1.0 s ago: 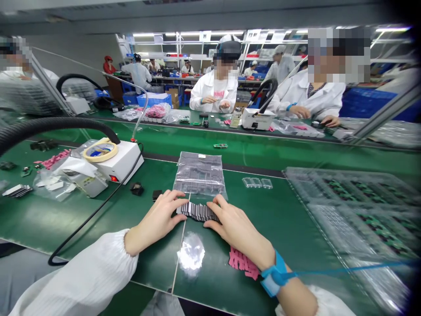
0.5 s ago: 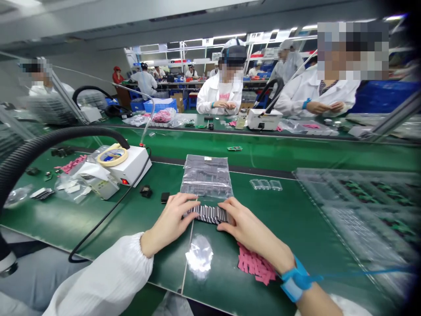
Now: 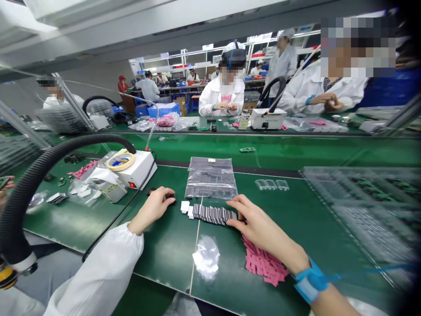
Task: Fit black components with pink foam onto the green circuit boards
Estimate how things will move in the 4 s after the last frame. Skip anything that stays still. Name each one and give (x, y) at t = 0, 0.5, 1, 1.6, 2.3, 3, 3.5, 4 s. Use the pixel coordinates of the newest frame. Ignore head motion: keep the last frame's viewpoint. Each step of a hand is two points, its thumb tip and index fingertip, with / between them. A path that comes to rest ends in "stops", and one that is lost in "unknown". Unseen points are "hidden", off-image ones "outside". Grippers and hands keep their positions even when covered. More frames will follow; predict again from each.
small black glass panel: (169, 196) (184, 210) (204, 247) (206, 258) (202, 256) (219, 273) stops
left hand: (174, 198)/(175, 195) (183, 207)/(184, 207) (203, 254)/(208, 241) (207, 261)/(208, 248) (205, 262)/(201, 247) (217, 272)/(203, 247) (213, 264)/(211, 261) (213, 264)/(210, 264)
right hand: (228, 217)/(224, 207) (218, 227)/(216, 230) (209, 254)/(207, 262) (213, 261)/(206, 269) (226, 252)/(223, 261) (213, 273)/(204, 254) (210, 282)/(209, 252) (210, 285)/(208, 254)

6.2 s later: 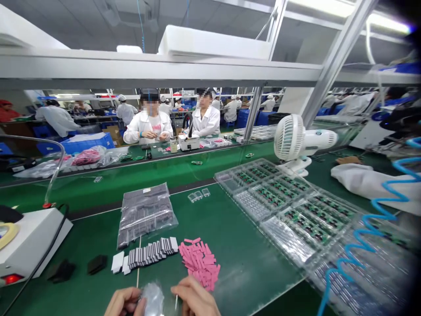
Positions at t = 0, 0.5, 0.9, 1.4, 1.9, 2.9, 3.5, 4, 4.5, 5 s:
small black glass panel: hidden hidden hidden (186, 308) (191, 300) outside outside outside outside outside
clear plastic frame: (192, 197) (192, 197) (192, 197) (190, 206) (185, 213) outside outside outside outside outside
pink foam strip: hidden hidden hidden hidden hidden hidden (214, 269) (205, 272) (176, 301) (172, 304)

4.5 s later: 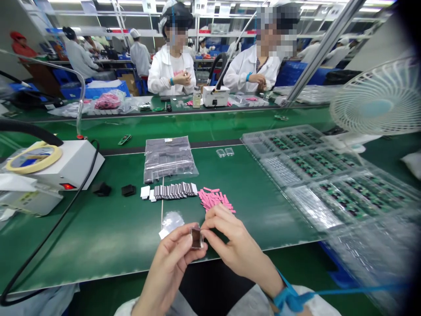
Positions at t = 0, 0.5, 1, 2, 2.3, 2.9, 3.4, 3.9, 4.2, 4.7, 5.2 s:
small black glass panel: (196, 238) (197, 241) (190, 235) (185, 239) (186, 241) (163, 263) (154, 265) (193, 253) (204, 249) (200, 250) hidden
clear plastic frame: (197, 238) (198, 241) (190, 235) (186, 239) (186, 241) (163, 263) (154, 265) (193, 252) (204, 248) (201, 248) (200, 247)
pink foam strip: (200, 229) (196, 230) (189, 227) (184, 229) (183, 231) (161, 253) (154, 254) (191, 241) (202, 238) (198, 238) (198, 234)
white backlight plate: (194, 189) (194, 189) (193, 189) (194, 228) (194, 230) (172, 255) (171, 256) (213, 240) (223, 243) (204, 247) (201, 244)
left hand: (193, 233)/(198, 224) (194, 236)/(198, 227) (186, 230)/(191, 222) (184, 235)/(191, 229) (184, 236)/(185, 230) (159, 259)/(174, 252) (147, 261)/(169, 255) (186, 249)/(207, 246) (199, 246)/(205, 236) (197, 244)/(199, 233) (201, 243)/(200, 230)
right hand: (204, 227)/(204, 237) (198, 228)/(203, 236) (195, 195)/(189, 185) (199, 238)/(199, 245) (200, 237)/(197, 250) (190, 212)/(188, 222) (189, 236)/(184, 226) (219, 248)/(215, 226) (226, 253)/(221, 233) (224, 258)/(209, 255) (218, 256)/(203, 258)

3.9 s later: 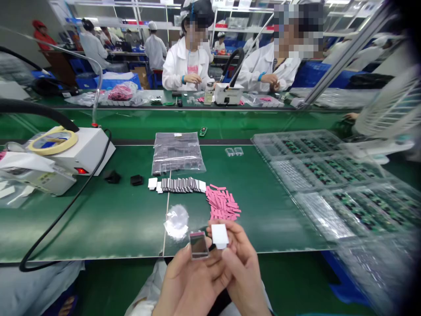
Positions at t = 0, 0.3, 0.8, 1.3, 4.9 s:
small black glass panel: (199, 246) (208, 244) (205, 244) hidden hidden
clear plastic frame: (199, 245) (208, 243) (206, 242) (205, 241) hidden
pink foam strip: (197, 234) (207, 233) (203, 232) (204, 228) hidden
white backlight plate: (220, 235) (230, 240) (210, 241) (208, 238) hidden
left hand: (192, 241)/(212, 240) (204, 240)/(210, 232) (202, 238)/(204, 227) (207, 237)/(205, 225) unknown
right hand: (224, 244)/(221, 222) (231, 250)/(228, 229) (229, 254)/(214, 249) (223, 251)/(208, 252) (395, 213)/(392, 203)

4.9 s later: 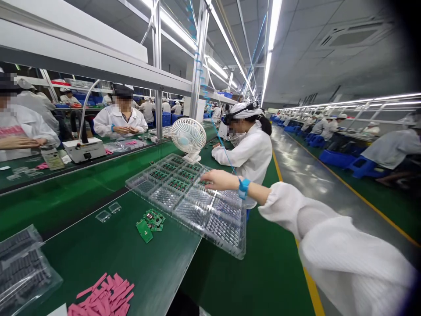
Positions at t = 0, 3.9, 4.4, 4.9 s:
green circuit board: hidden (234, 179) (163, 249) outside
right hand: (202, 189)/(200, 184) (227, 176)/(227, 173) (166, 247)/(180, 258) outside

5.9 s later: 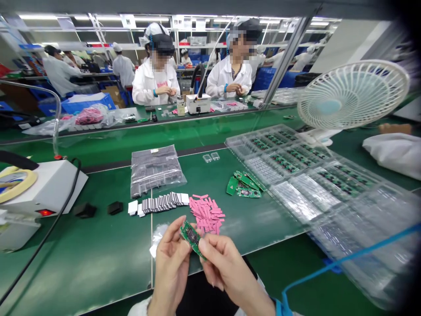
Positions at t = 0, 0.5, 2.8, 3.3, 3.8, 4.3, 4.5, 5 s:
green circuit board: (192, 238) (205, 241) hidden (162, 133) stops
small black glass panel: (116, 207) (116, 207) (116, 207) (116, 207) (116, 207) (116, 204) (113, 212) (130, 231)
left hand: (189, 236)/(182, 218) (202, 248)/(202, 234) (161, 139)/(160, 137) (153, 145)/(154, 146) (110, 199)/(114, 198) (118, 201)/(116, 201) (118, 207)/(117, 209) (134, 228)/(135, 231)
right hand: (198, 236)/(203, 257) (209, 248)/(206, 249) (194, 210)/(190, 217) unknown

